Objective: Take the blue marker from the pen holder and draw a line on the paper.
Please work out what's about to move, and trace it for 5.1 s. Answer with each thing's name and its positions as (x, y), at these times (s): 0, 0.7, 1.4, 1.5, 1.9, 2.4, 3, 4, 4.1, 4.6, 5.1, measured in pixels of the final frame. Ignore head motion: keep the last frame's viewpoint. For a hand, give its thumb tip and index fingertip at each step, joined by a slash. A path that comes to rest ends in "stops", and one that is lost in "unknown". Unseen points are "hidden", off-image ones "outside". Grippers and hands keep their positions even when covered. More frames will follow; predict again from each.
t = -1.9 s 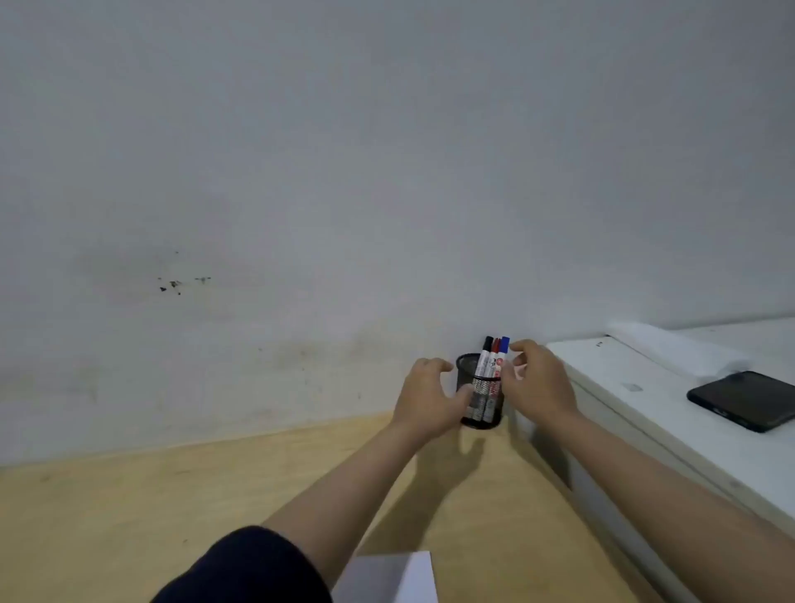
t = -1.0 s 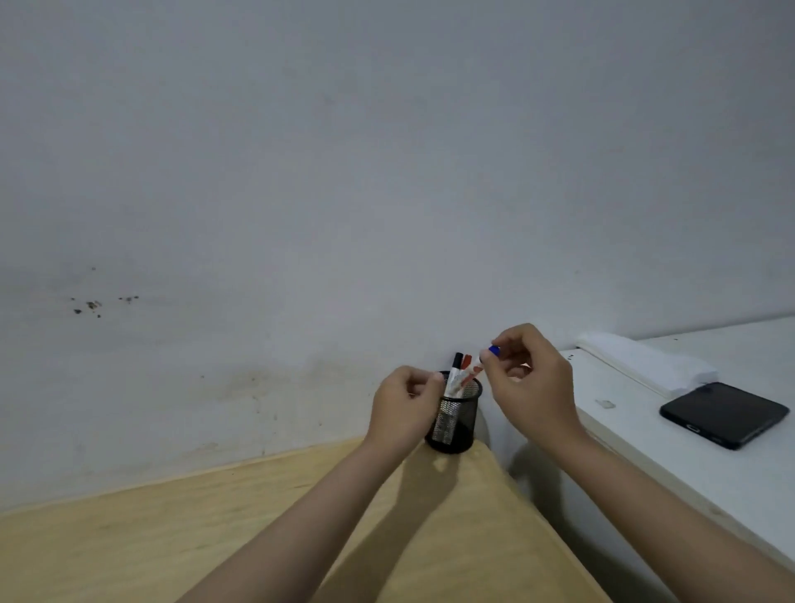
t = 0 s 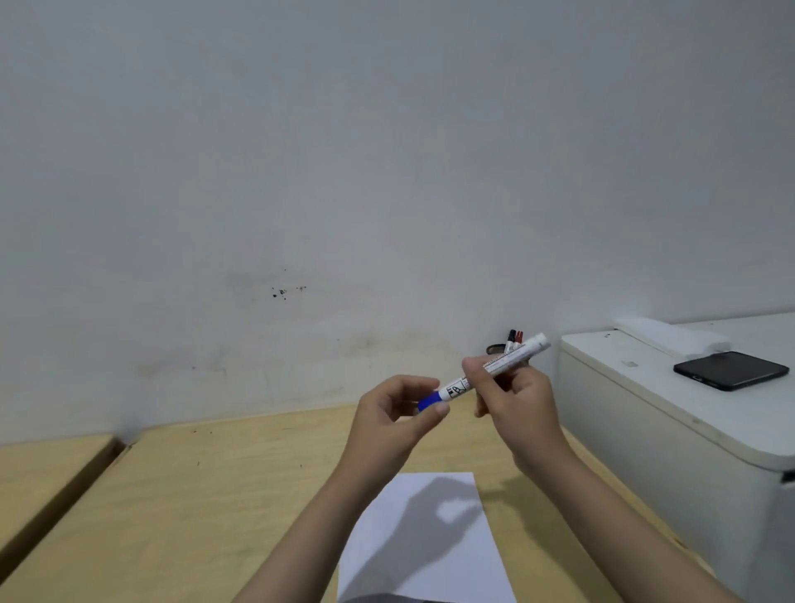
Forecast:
blue whiteboard marker: (483, 372) (492, 436) (468, 459) (465, 458) (438, 432) (386, 465) (383, 469) (398, 459) (403, 456) (420, 439) (433, 412)
blue marker cap: (429, 402) (414, 459) (359, 450) (359, 451) (357, 454) (357, 454) (357, 454) (357, 454) (357, 454) (361, 450) (366, 409)
left hand: (444, 404)/(441, 389) (398, 460)/(418, 465) (353, 457)/(365, 452) (357, 461)/(363, 446) (354, 483)/(351, 467) (354, 527)/(348, 510) (353, 531)/(348, 522) (352, 512)/(340, 524) (342, 482)/(333, 492) (355, 452)/(367, 448) (361, 412)/(368, 409)
right hand: (466, 359)/(468, 370) (447, 448)/(442, 444) (429, 470)/(427, 461) (424, 468)/(426, 460) (401, 443)/(400, 435) (351, 480)/(357, 475) (352, 488)/(356, 483) (365, 467)/(368, 464) (369, 460)/(372, 459) (385, 436)/(390, 432) (391, 409)/(398, 409)

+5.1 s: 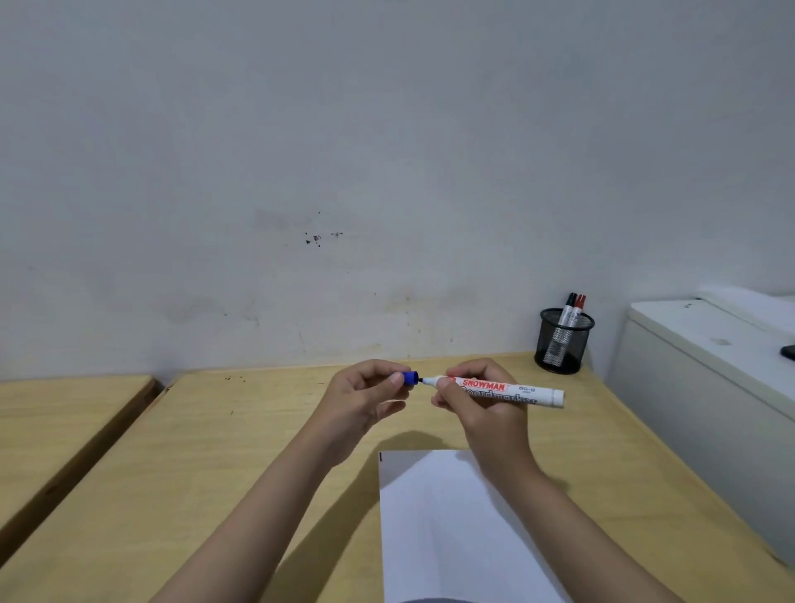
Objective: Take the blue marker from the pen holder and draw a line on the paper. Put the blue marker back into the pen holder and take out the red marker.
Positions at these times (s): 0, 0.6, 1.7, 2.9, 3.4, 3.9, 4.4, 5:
blue whiteboard marker: (492, 389) (507, 366) (613, 287) (574, 324) stops
red whiteboard marker: (570, 328) (570, 328) (570, 328) (568, 315) (572, 279) (529, 365) (510, 461) (516, 484)
blue marker cap: (410, 378) (430, 368) (635, 248) (583, 295) stops
red marker cap: (580, 301) (580, 301) (580, 301) (577, 295) (585, 281) (528, 372) (441, 512) (443, 527)
left hand: (404, 380)/(412, 377) (428, 370)/(433, 365) (536, 306)/(529, 304) (568, 317)/(553, 317) (547, 283)/(566, 299) (505, 404)/(511, 381) (462, 523)/(446, 505) (440, 530)/(438, 505)
right hand: (440, 381)/(449, 382) (444, 373)/(449, 359) (619, 274)/(638, 233) (569, 297)/(573, 296) (572, 288)/(589, 281) (507, 365)/(503, 368) (451, 469)/(456, 486) (462, 487)/(460, 498)

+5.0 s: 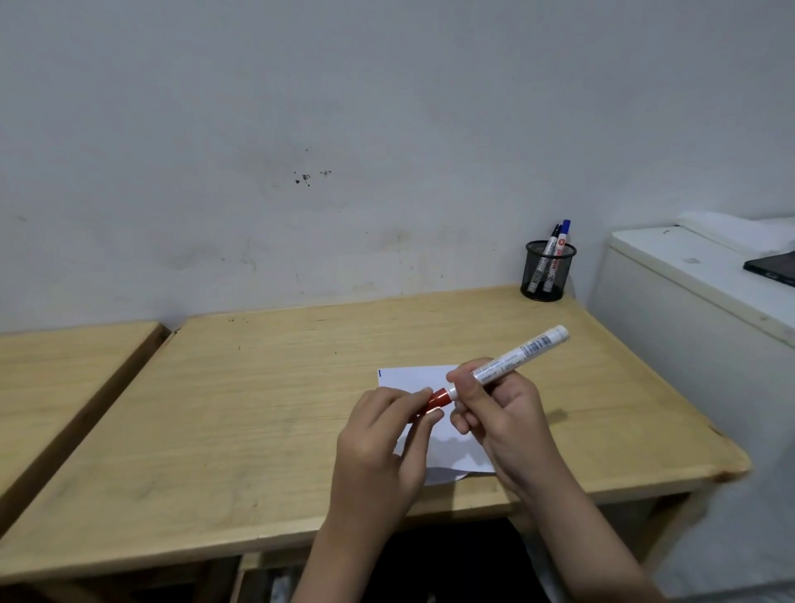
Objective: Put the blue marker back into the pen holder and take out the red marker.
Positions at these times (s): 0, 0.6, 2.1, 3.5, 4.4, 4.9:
red whiteboard marker: (494, 369) (515, 358) (433, 340) (416, 359) (435, 350) (459, 312)
red marker cap: (434, 402) (407, 378) (368, 348) (368, 348) (382, 325) (391, 309)
left hand: (431, 407)/(429, 389) (405, 383)/(413, 376) (398, 415)/(385, 396) (401, 467)/(388, 393) (370, 351)/(383, 347) (384, 307)/(393, 304)
right hand: (449, 370)/(448, 383) (463, 359)/(455, 367) (393, 343)/(392, 342) (388, 375)/(388, 379) (402, 352)/(397, 350) (412, 309)/(408, 303)

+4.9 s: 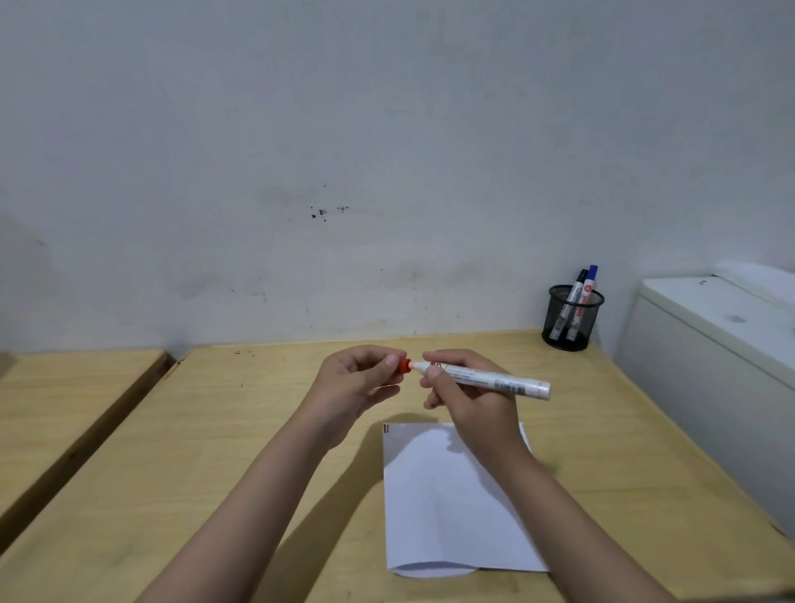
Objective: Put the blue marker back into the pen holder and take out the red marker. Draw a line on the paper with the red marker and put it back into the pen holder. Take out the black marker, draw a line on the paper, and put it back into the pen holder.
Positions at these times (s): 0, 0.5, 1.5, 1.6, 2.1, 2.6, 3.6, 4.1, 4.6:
red whiteboard marker: (479, 378) (500, 383) (520, 353) (548, 324) (618, 252) (585, 305) stops
black whiteboard marker: (569, 303) (569, 303) (569, 303) (569, 303) (569, 303) (569, 303) (584, 252) (536, 293) (542, 329)
red marker cap: (404, 366) (416, 377) (499, 333) (536, 300) (634, 222) hidden hidden (592, 276) (592, 276)
black marker cap: (583, 276) (583, 276) (583, 276) (583, 276) (583, 276) (583, 276) (613, 248) (563, 295) (472, 382)
left hand: (396, 361)/(405, 359) (410, 371)/(413, 370) (500, 323)/(495, 318) (525, 312)/(515, 300) (576, 292)/(562, 286) (577, 293)/(557, 293) (574, 261)/(592, 278) (518, 325)/(529, 316) (473, 383)/(468, 373)
right hand: (427, 368)/(422, 361) (433, 383)/(449, 379) (507, 361)/(498, 316) (538, 335)/(535, 279) (616, 237)/(637, 212) (581, 287)/(590, 261) (605, 255)/(610, 246) (540, 307)/(545, 297) (514, 326)/(513, 342)

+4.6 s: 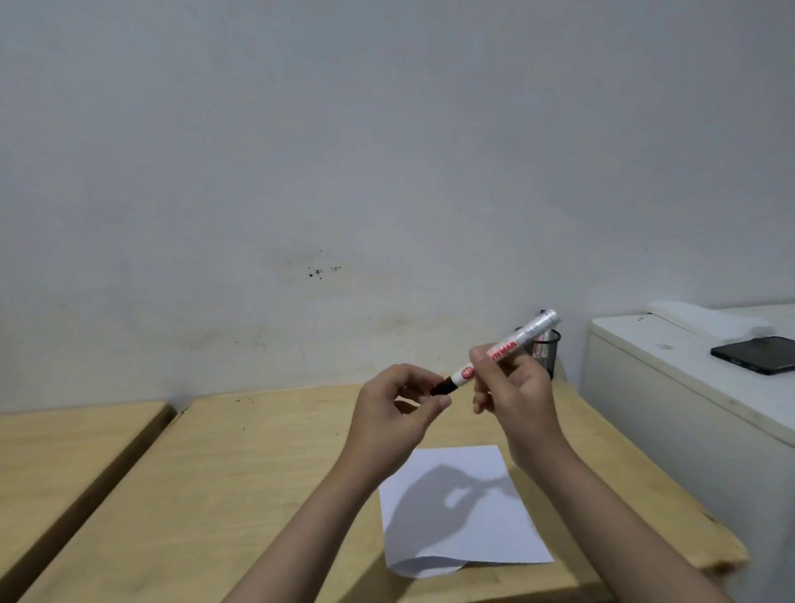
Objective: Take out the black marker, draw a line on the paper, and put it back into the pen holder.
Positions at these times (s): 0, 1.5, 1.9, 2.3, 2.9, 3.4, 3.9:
black whiteboard marker: (496, 353) (494, 418) (478, 420) (425, 421) (419, 441) (417, 442) (439, 439)
black marker cap: (442, 388) (384, 421) (380, 425) stops
left hand: (446, 396)/(442, 388) (379, 431)/(383, 430) (370, 434)/(370, 422) (384, 485)/(372, 465) (385, 484)/(379, 461) (382, 482)/(378, 458) (383, 471)/(373, 463)
right hand: (472, 350)/(473, 361) (453, 423)/(452, 423) (439, 422)/(435, 414) (393, 430)/(388, 427) (391, 453)/(387, 451) (392, 455)/(388, 458) (409, 432)/(402, 427)

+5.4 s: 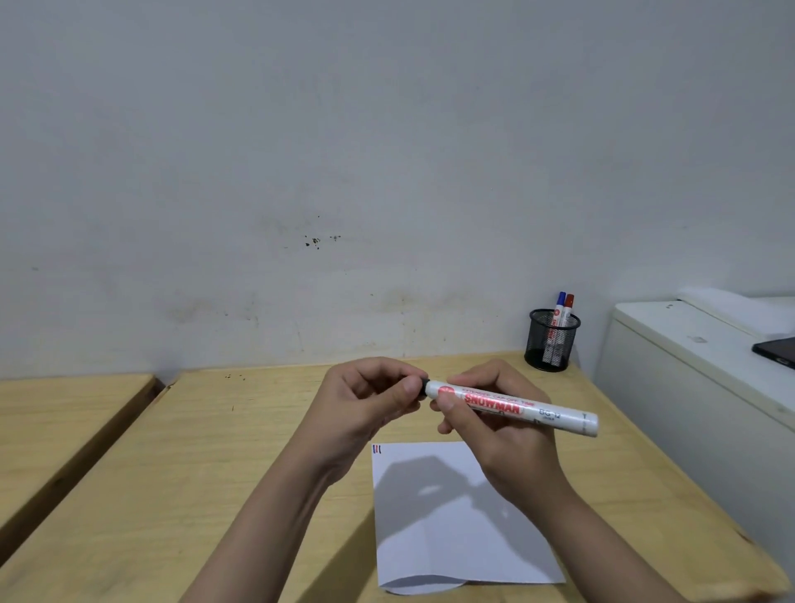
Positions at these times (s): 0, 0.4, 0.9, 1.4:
black whiteboard marker: (507, 407) (467, 365) (497, 396) (608, 275)
black marker cap: (422, 388) (411, 355) (489, 347) (633, 241)
left hand: (422, 388)/(427, 383) (418, 356)/(412, 348) (493, 361)/(491, 343) (546, 315)/(540, 307)
right hand: (438, 399)/(449, 396) (432, 386)/(421, 407) (494, 394)/(493, 354) (618, 262)/(639, 235)

